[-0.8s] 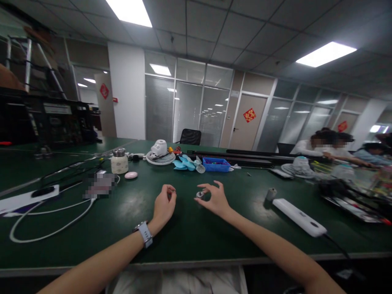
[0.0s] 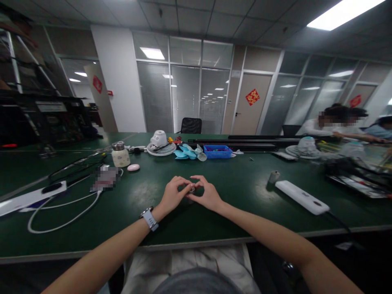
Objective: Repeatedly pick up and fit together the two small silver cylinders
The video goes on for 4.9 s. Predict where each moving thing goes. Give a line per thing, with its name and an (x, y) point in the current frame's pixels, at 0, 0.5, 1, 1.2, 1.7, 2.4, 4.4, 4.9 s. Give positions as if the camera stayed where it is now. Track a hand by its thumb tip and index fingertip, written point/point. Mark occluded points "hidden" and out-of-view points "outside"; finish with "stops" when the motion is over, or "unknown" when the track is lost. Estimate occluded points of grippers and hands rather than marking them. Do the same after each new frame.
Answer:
silver metal cylinder: (194, 189) (192, 191) (247, 167) (259, 168) (261, 173) stops
tiny dark metal nut: (192, 188) (185, 193) (185, 194) (186, 194) (186, 194) (250, 155) hidden hidden
left hand: (192, 184)/(192, 186) (186, 192)/(188, 193) (181, 182)/(184, 184) (180, 181)/(182, 183) (179, 175)/(178, 175) (177, 176)/(178, 178) unknown
right hand: (187, 197)/(191, 178) (187, 196)/(187, 189) (244, 169)/(245, 166) (256, 169)/(259, 167) (195, 185)/(193, 178) (250, 154)/(250, 154) (160, 232)/(150, 211) (154, 226)/(144, 208)

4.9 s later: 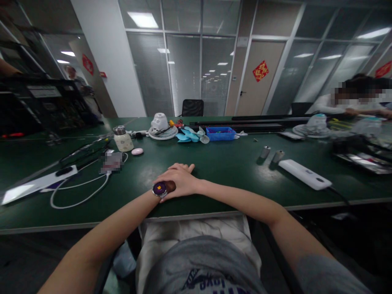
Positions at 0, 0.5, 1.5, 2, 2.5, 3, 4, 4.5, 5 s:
silver metal cylinder: (278, 157) (278, 157) (277, 157) (206, 163) (197, 166) (195, 167) (253, 160) (276, 157) (276, 157)
tiny dark metal nut: hidden hidden hidden hidden hidden (188, 168) (187, 173) (185, 175) (275, 149)
right hand: (162, 202)/(151, 187) (171, 188)/(161, 169) (274, 155)/(280, 151) (203, 170)/(204, 156) (190, 176)/(192, 159) (192, 176)/(190, 166) (256, 140)/(258, 136) (187, 175)/(186, 173) (275, 146)/(274, 145)

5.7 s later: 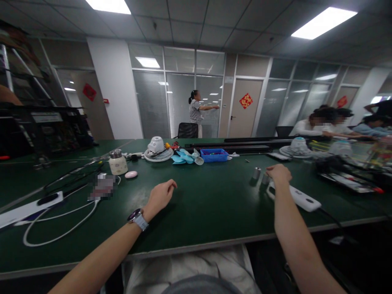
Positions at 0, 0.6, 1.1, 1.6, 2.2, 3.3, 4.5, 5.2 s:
silver metal cylinder: (257, 173) (257, 173) (257, 170) (247, 169) (193, 190) (191, 193) (242, 171) (253, 174)
left hand: (172, 186)/(176, 188) (173, 187)/(176, 189) (173, 187)/(177, 189) (175, 188)/(178, 189) (189, 190)/(190, 188) (188, 188)/(188, 190) (176, 184)/(180, 178) (172, 184)/(174, 186)
right hand: (267, 173)/(267, 169) (269, 171)/(268, 170) (251, 169)/(256, 167) (241, 171)/(244, 165) (184, 198)/(185, 181) (185, 201)/(186, 183) (238, 174)/(239, 170) (187, 194)/(186, 186)

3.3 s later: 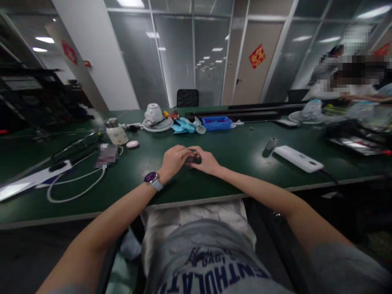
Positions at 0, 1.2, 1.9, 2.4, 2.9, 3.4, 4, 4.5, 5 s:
silver metal cylinder: (194, 158) (246, 137) (259, 139) stops
silver metal cylinder: (271, 145) (271, 145) (271, 145) (271, 145) (271, 145) (268, 144) (264, 144) (195, 155) (192, 157)
tiny dark metal nut: hidden (188, 161) (187, 162) (240, 125) (260, 134) (260, 135) hidden hidden hidden
left hand: (191, 154)/(191, 156) (178, 151)/(182, 145) (174, 151)/(177, 153) (175, 152)/(178, 155) (177, 152)/(179, 155) (177, 153)/(180, 156) (178, 154)/(181, 156) (191, 155)/(191, 150) (187, 149)/(182, 147)
right hand: (188, 166)/(188, 150) (241, 142)/(243, 137) (190, 160)/(189, 154) (237, 128)/(236, 128) (261, 133)/(262, 134) (262, 134)/(265, 135) (257, 150)/(258, 144) (188, 165)/(188, 149) (186, 166)/(188, 148)

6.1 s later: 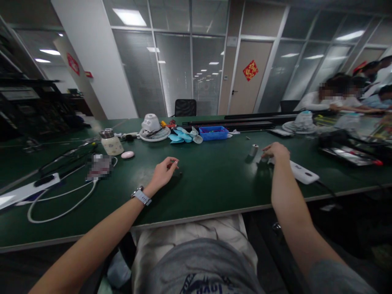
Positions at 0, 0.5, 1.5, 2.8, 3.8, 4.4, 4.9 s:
silver metal cylinder: (254, 150) (254, 150) (254, 150) (254, 150) (254, 150) (226, 151) (193, 169)
tiny dark metal nut: (179, 171) (179, 171) (269, 147) hidden hidden hidden hidden
left hand: (178, 162)/(178, 162) (166, 160)/(172, 162) (168, 164)/(166, 172) (169, 165)/(167, 173) (170, 166)/(168, 173) (173, 166)/(173, 175) (190, 169)/(187, 163)
right hand: (262, 157)/(262, 153) (212, 147)/(210, 141) (268, 146)/(272, 147) unknown

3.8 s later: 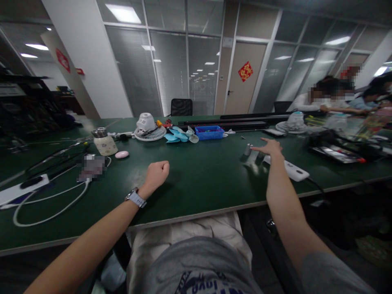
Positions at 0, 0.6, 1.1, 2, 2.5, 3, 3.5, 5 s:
silver metal cylinder: (248, 149) (222, 149) (189, 168) (187, 169) (245, 144) (250, 148) stops
tiny dark metal nut: hidden hidden (187, 168) (175, 164) (179, 174) (179, 174) (184, 166) hidden
left hand: (166, 165)/(164, 173) (169, 166)/(169, 174) (186, 168)/(183, 162) (173, 166)/(171, 165) (165, 167)/(169, 168) (166, 168)/(169, 170) (164, 167)/(166, 170) (167, 168)/(171, 170)
right hand: (252, 149)/(260, 140) (217, 153)/(218, 149) (182, 177)/(179, 156) (185, 176)/(183, 168) (241, 147)/(242, 144) (222, 144)/(223, 139) (188, 164)/(187, 162) (249, 156)/(250, 152)

